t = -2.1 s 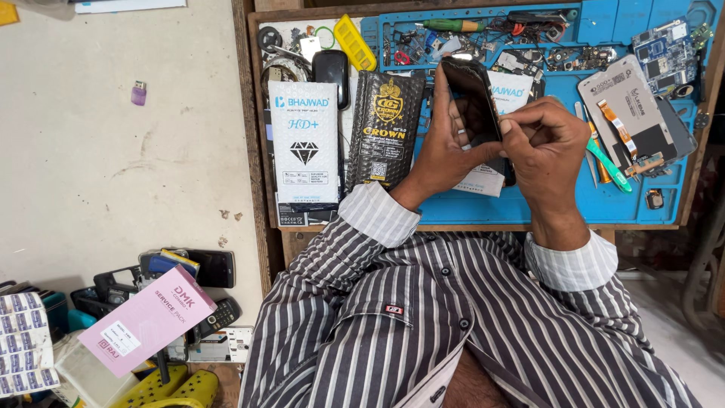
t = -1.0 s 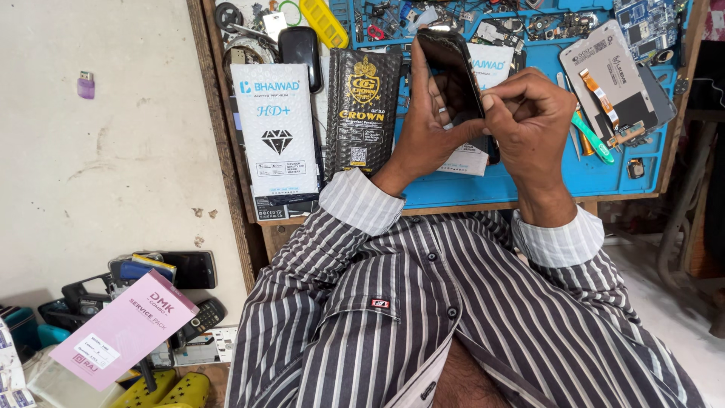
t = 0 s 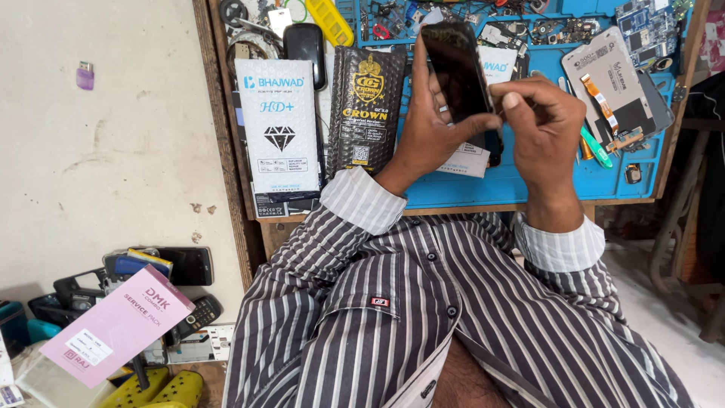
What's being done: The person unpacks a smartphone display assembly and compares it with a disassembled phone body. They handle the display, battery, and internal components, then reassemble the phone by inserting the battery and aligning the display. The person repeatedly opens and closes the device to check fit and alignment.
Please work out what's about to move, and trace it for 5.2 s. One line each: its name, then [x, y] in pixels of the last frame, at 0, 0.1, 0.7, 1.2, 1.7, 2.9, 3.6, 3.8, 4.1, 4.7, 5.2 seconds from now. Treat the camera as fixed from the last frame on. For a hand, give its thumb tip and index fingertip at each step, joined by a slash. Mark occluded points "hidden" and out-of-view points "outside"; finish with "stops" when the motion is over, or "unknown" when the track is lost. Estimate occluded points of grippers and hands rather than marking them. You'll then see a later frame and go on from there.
black phone body with exposed internals: [461, 82] [463, 78] [482, 79] [483, 86] [484, 78] [441, 108] [439, 104] [441, 98] [442, 96] [442, 116] [430, 101]
white phone battery: hidden hidden hidden hidden hidden [447, 132] [444, 125] [449, 120] [450, 118] [442, 146] [439, 120]
phone display with black front and pale back: [458, 79] [463, 78] [482, 79] [483, 86] [484, 78] hidden hidden hidden hidden hidden hidden
left hand: [493, 123]/[421, 34] [484, 111]/[419, 35] [471, 97]/[432, 36] [469, 94]/[439, 31] [465, 93]/[439, 31] [410, 87]/[467, 80] [425, 79]/[460, 90] [405, 83]/[465, 78] [408, 85]/[466, 83] [439, 108]/[472, 113] [395, 71]/[462, 73]
right hand: [503, 94]/[497, 89] [501, 102]/[499, 82] [504, 105]/[508, 81] [505, 108]/[505, 87] [506, 113]/[513, 90] [473, 93]/[477, 79] [480, 96]/[489, 87] [483, 90]/[492, 80] [474, 85]/[480, 73] [473, 102]/[479, 88] [481, 107]/[496, 90]

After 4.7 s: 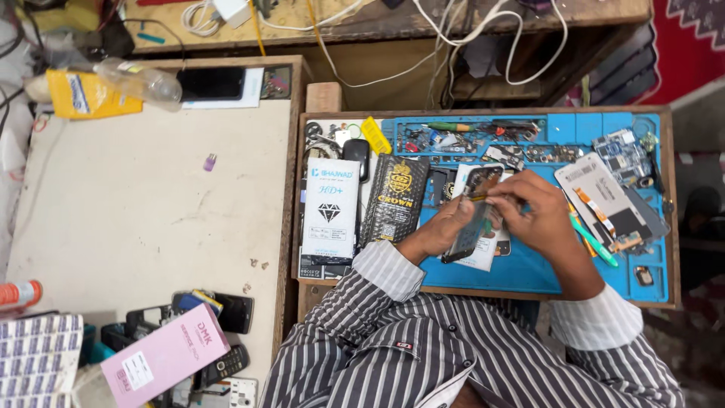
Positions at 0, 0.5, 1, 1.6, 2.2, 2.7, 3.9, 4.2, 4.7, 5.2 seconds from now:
black phone body with exposed internals: [470, 213] [459, 201] [455, 191] [451, 195] [472, 212] [485, 202] [490, 198] [556, 212] [527, 195] [527, 195]
white phone battery: [467, 230] [464, 212] [465, 212] [552, 248] [556, 236] stops
phone display with black front and pale back: hidden hidden hidden hidden hidden hidden [457, 203] [439, 206] [532, 239] [565, 237]
left hand: [464, 204]/[496, 213] [432, 180]/[484, 184] [416, 194]/[470, 185] [409, 187]/[465, 179] [441, 197]/[482, 195] [466, 228]/[489, 191] [444, 200]/[469, 180] [430, 185]/[452, 173] [518, 231]/[528, 232] [482, 222]/[460, 169]
right hand: [490, 201]/[493, 191] [496, 204]/[507, 192] [485, 212]/[492, 209] [587, 247]/[596, 250] [467, 205]/[478, 200] [485, 218]/[490, 213] [486, 258]/[511, 213] [550, 266]/[590, 239] [549, 263]/[568, 236] [573, 246]/[588, 235]

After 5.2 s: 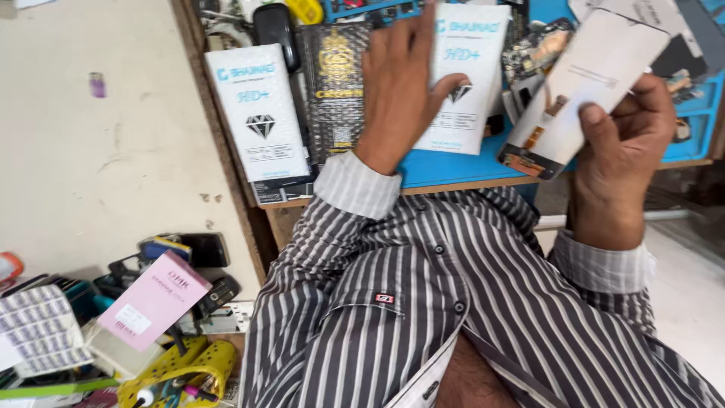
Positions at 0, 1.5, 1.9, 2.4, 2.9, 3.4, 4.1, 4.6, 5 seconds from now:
phone display with black front and pale back: [583, 93] [468, 19] stops
white Bhajwad HD+ pouch: [462, 77] [475, 116] [494, 112] [480, 112] [460, 101] [439, 102] [509, 90] stops
silver-backed display with long orange flex cable: hidden [641, 80] [628, 49] hidden hidden hidden hidden hidden hidden
black Crown bubble pouch: [334, 91] [334, 91] [334, 91] [334, 91] [334, 85] [337, 84] [437, 94] [456, 113] [439, 105]
left hand: [466, 80]/outside [496, 174]/[474, 65] [496, 158]/[481, 56] [494, 145]/[480, 49] [382, 93]/[304, 25] [384, 97]/[318, 23] [433, 138]/[413, 41] [427, 138]/[475, 72] [428, 142]/[437, 47]
right hand: [591, 105]/[615, 81] [674, 87]/[650, 99] [637, 61]/[678, 51] [529, 106]/[522, 96] [496, 43]/[499, 22] [474, 87]/[485, 59] [458, 123]/[482, 55] [485, 116]/[478, 98] [609, 54]/[595, 71]

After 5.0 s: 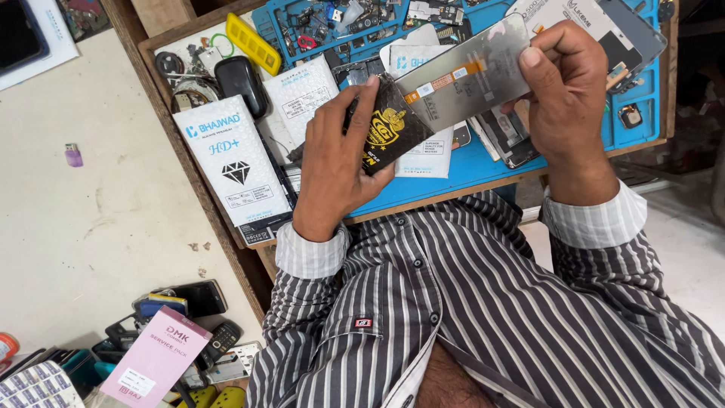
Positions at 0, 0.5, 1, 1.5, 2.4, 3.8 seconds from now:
black Crown bubble pouch: [379, 130] [402, 133] [407, 136] [411, 136] [419, 122] [390, 145]
grey metal-backed display with orange flex cable: [464, 77] [464, 67] [463, 65] [476, 54] [441, 78] hidden
white Bhajwad HD+ pouch: [306, 102] [306, 102] [306, 102] [306, 102] [306, 102] [275, 128]
left hand: [391, 161]/[373, 78] [421, 153]/[402, 88] [429, 155]/[399, 93] [435, 162]/[395, 88] [448, 151]/[393, 69] [349, 141]/[222, 84]
right hand: [531, 56]/[526, 72] [480, 81]/[490, 54] [491, 67]/[484, 48] [516, 33]/[529, 9] [471, 86]/[469, 68] [399, 133]/[403, 108]

